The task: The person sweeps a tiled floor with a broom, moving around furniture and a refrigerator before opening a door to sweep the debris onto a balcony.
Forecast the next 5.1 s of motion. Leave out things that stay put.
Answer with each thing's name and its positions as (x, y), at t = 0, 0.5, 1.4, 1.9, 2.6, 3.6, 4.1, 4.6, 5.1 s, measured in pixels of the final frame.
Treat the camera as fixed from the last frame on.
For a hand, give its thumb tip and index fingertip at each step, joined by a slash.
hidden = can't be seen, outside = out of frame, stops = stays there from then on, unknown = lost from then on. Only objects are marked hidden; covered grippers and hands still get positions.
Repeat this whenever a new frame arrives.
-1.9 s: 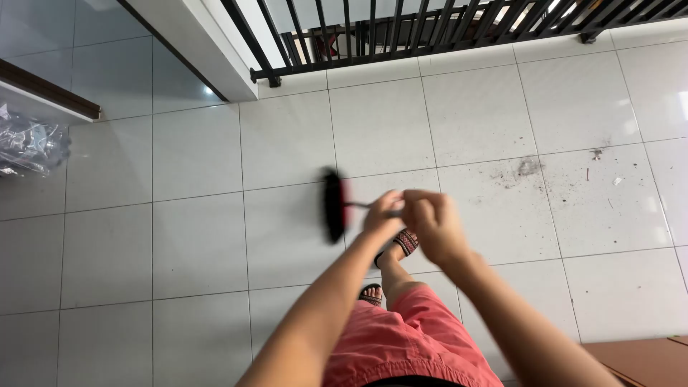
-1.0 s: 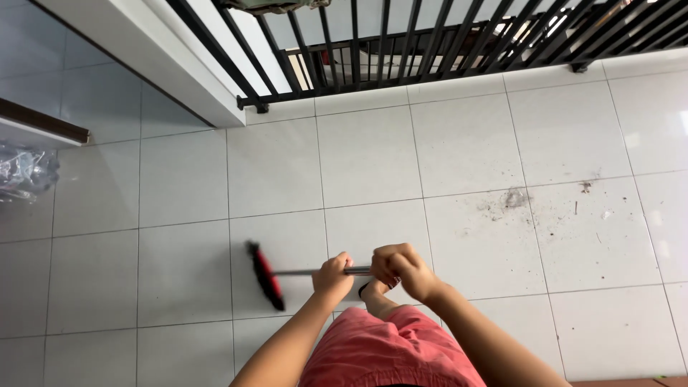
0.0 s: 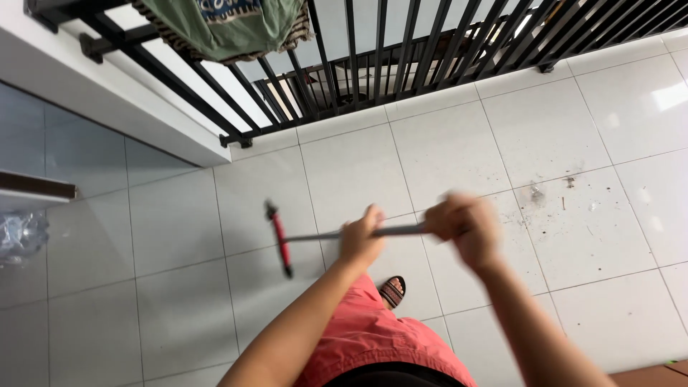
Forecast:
red and black broom with metal handle: (325, 236) (417, 176) (316, 187) (435, 135) (398, 150) (473, 122) (559, 103) (475, 97) (527, 86)
left hand: (380, 227)/(380, 219) (442, 210)/(442, 209) (356, 198)/(356, 198) (473, 174)/(468, 170) (429, 193)/(431, 185) (501, 169)/(503, 173) (584, 157)/(586, 162) (490, 151)/(505, 158) (535, 146)/(550, 149)
right hand: (458, 210)/(460, 228) (398, 205)/(398, 214) (372, 201)/(370, 214) (479, 167)/(472, 167) (489, 178)/(481, 186) (589, 147)/(587, 153) (637, 181)/(625, 187) (591, 129)/(589, 135) (618, 148)/(593, 169)

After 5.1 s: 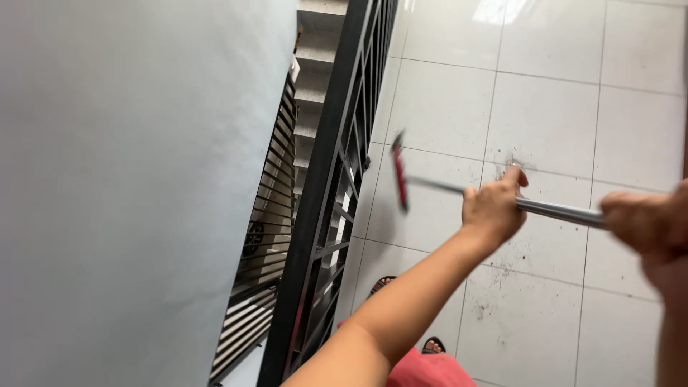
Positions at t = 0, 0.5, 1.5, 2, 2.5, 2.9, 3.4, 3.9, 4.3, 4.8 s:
red and black broom with metal handle: (449, 188) (481, 271) outside outside outside outside outside outside outside outside
left hand: (510, 199)/(519, 187) (518, 294)/(510, 292) outside outside outside outside outside outside outside outside
right hand: (667, 215)/(665, 235) (533, 370)/(536, 377) outside outside outside outside outside outside outside outside

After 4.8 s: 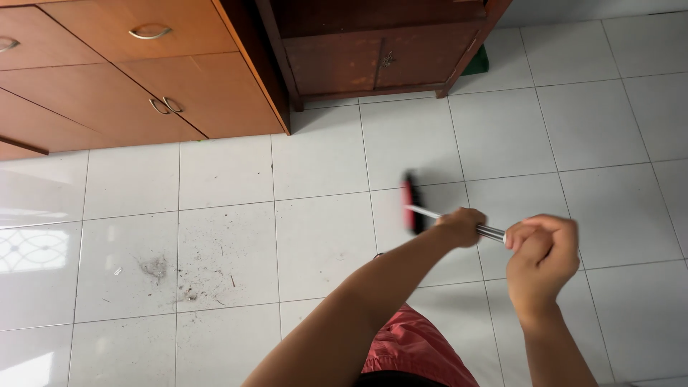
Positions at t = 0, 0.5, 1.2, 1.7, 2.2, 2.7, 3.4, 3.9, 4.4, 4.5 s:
red and black broom with metal handle: (430, 214) (334, 218) (354, 157) (309, 157) (297, 151) (276, 87) (206, 104) (160, 9) (35, 106) outside
left hand: (480, 236)/(481, 233) (389, 216)/(385, 209) (397, 178)/(401, 176) (369, 159)/(374, 157) (345, 163)/(349, 159) (332, 89)/(333, 74) (257, 110)/(259, 109) (200, 36)/(201, 24) (120, 90)/(108, 85) (79, 56)/(62, 45)
right hand: (535, 227)/(522, 223) (482, 170)/(472, 164) (438, 130)/(430, 122) (461, 93)/(466, 72) (381, 93)/(375, 82) outside (261, 65)/(261, 76) outside (75, 35)/(70, 39) outside

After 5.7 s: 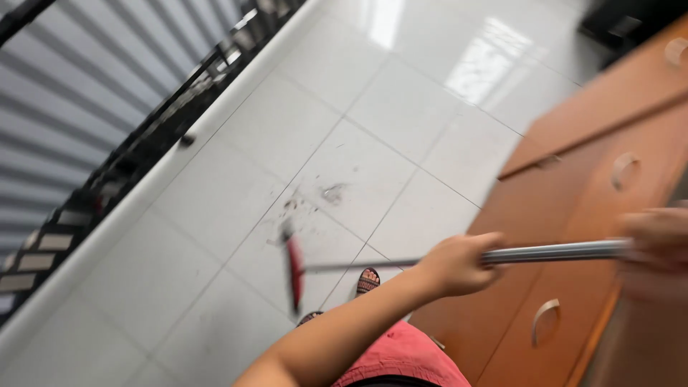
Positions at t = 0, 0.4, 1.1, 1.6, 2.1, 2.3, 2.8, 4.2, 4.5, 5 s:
red and black broom with metal handle: (387, 263) (298, 351) (325, 280) (355, 200) (308, 317) (282, 346) (321, 189) (274, 231) (238, 322) (308, 191)
left hand: (497, 266)/(496, 254) (348, 303)/(344, 298) (382, 249)/(383, 238) (400, 206)/(404, 202) (361, 284)/(359, 277) (342, 309)/(336, 299) (371, 186)/(371, 183) (340, 182)/(338, 193) (290, 257)/(293, 267) (344, 192)/(351, 194)
right hand: (664, 227)/(672, 243) (355, 266)/(357, 278) (379, 235)/(384, 251) (388, 242)/(386, 252) (396, 248)/(403, 259) (344, 269)/(350, 282) (339, 243)/(340, 251) (296, 136)/(296, 157) (270, 188)/(287, 208) (279, 232)/(277, 234)

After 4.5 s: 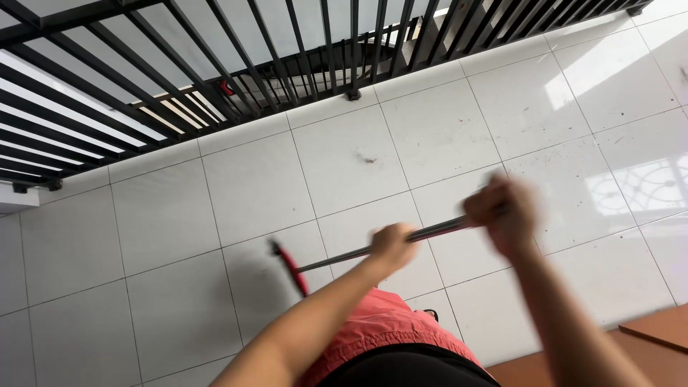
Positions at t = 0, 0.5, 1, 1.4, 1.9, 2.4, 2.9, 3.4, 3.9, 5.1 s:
red and black broom with metal handle: (350, 255) (479, 195) (374, 218) (403, 175) (458, 136) (398, 129) (489, 90) (385, 130) (526, 95) (566, 101)
left hand: (417, 236)/(412, 245) (487, 216)/(488, 222) (447, 208)/(438, 210) (436, 192)/(438, 193) (524, 140)/(513, 152) (429, 147)/(427, 143) (535, 119)/(539, 122) (420, 158)/(419, 150) (580, 122)/(568, 131) (626, 152)/(606, 154)
right hand: (513, 180)/(505, 208) (468, 218)/(459, 217) (558, 155)/(552, 179) (473, 171)/(465, 182) (635, 85)/(621, 99) (480, 121)/(473, 134) (677, 77)/(657, 93) (502, 118)/(493, 130) outside outside

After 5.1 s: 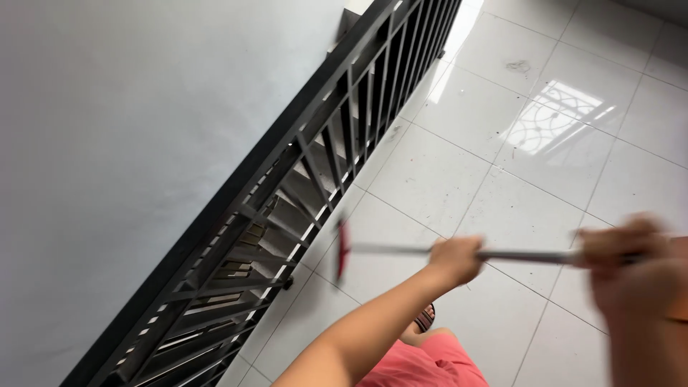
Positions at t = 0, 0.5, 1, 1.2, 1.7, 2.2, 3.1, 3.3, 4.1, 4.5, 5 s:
red and black broom with metal handle: (409, 250) (467, 225) (409, 308) (435, 287) (475, 226) (357, 257) (370, 208) (393, 166) (438, 172) (534, 183) outside
left hand: (485, 248)/(475, 255) (490, 241)/(487, 249) (477, 295)/(471, 301) (491, 289)/(483, 294) (540, 235)/(519, 244) (403, 246)/(402, 251) (415, 211)/(417, 212) (435, 181)/(434, 186) (478, 197)/(479, 203) (546, 233)/(533, 234) outside
right hand: (567, 239)/(571, 257) (493, 282)/(493, 287) (604, 265)/(608, 283) (559, 290)/(562, 301) (670, 239)/(658, 266) (449, 213)/(452, 225) (486, 147)/(487, 148) (494, 145)/(492, 145) (534, 165)/(532, 174) (551, 273)/(546, 273) outside

